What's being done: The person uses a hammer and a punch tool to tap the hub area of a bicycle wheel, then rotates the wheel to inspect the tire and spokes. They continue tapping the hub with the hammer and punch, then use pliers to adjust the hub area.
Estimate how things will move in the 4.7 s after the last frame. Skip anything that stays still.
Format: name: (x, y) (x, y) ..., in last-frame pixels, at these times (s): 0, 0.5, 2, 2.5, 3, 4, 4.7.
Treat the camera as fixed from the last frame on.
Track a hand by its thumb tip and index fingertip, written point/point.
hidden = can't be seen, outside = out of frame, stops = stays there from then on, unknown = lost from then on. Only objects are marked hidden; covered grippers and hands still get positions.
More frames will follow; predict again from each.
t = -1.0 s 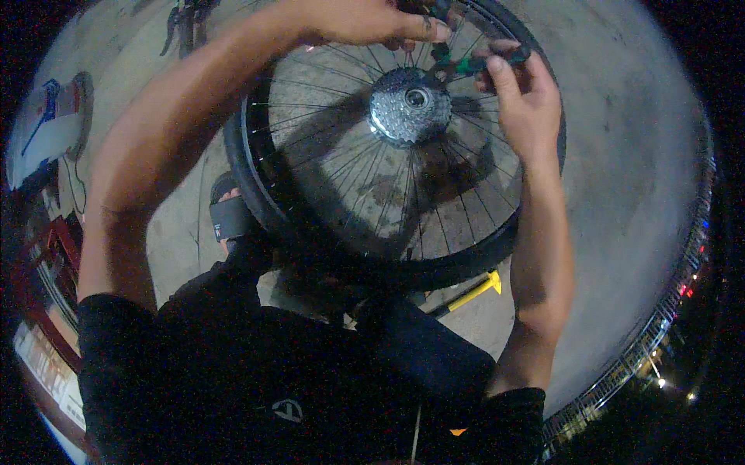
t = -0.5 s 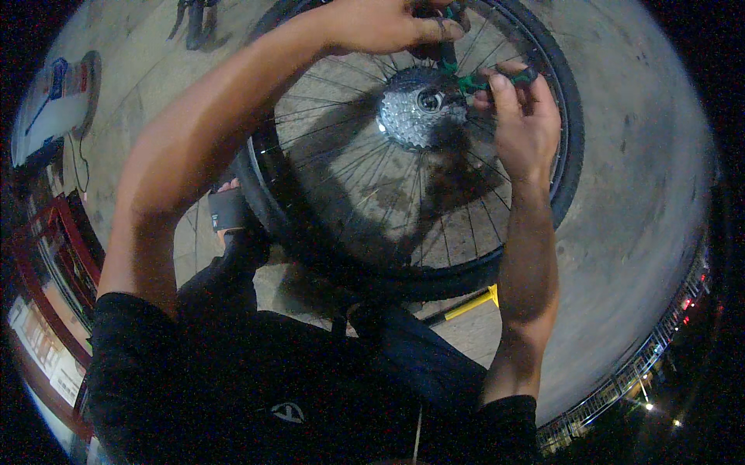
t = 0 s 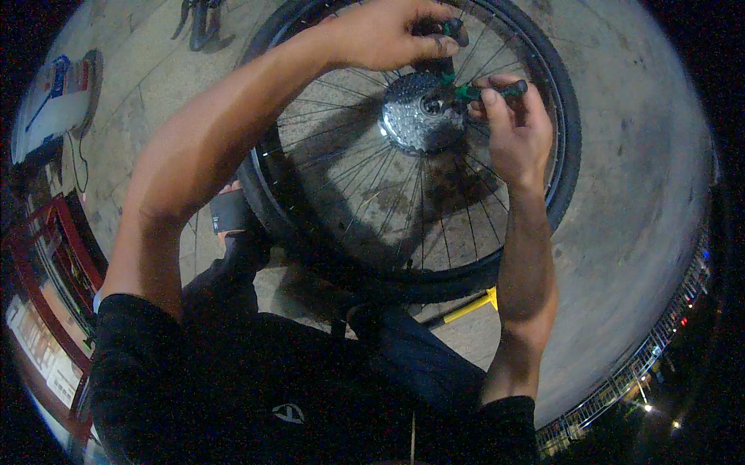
green and black handled pliers: (461, 81) (451, 84) (476, 88) (478, 70) (474, 69) (463, 76) (460, 99)
left hand: (455, 48)/(450, 42) (435, 63)/(441, 50) (460, 71)/(470, 54) (452, 86)/(474, 60) (253, 136)/(236, 134) (253, 131)/(236, 120) (255, 114)/(239, 107)
right hand: (484, 88)/(490, 77) (465, 100)/(476, 88) (491, 104)/(499, 78) (469, 61)/(470, 37) (464, 60)/(467, 46) (458, 82)/(456, 58) (460, 106)/(448, 84)

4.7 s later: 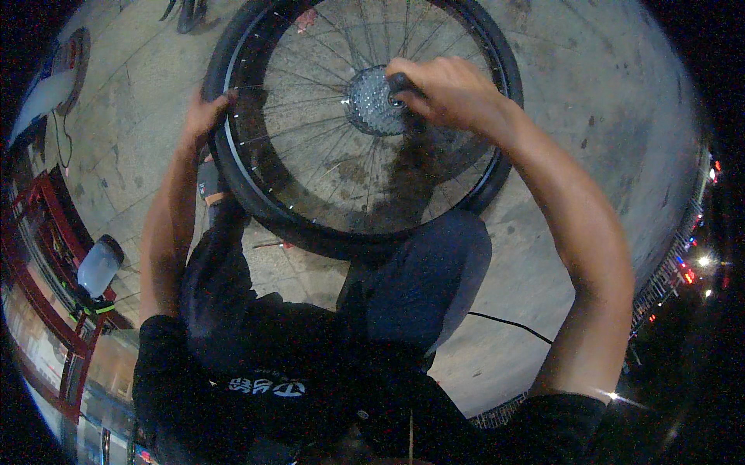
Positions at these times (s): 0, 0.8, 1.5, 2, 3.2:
green and black handled pliers: (404, 88) (386, 95) (392, 122) (394, 150) (410, 148)
left hand: (232, 92)/(218, 85) (212, 86)/(197, 84) (221, 93)/(207, 83) (226, 73)/(213, 61) (224, 102)/(227, 101)
right hand: (404, 95)/(395, 76) (386, 102)/(376, 82) (394, 130)/(391, 110) (401, 147)/(388, 140) (426, 161)/(401, 141)

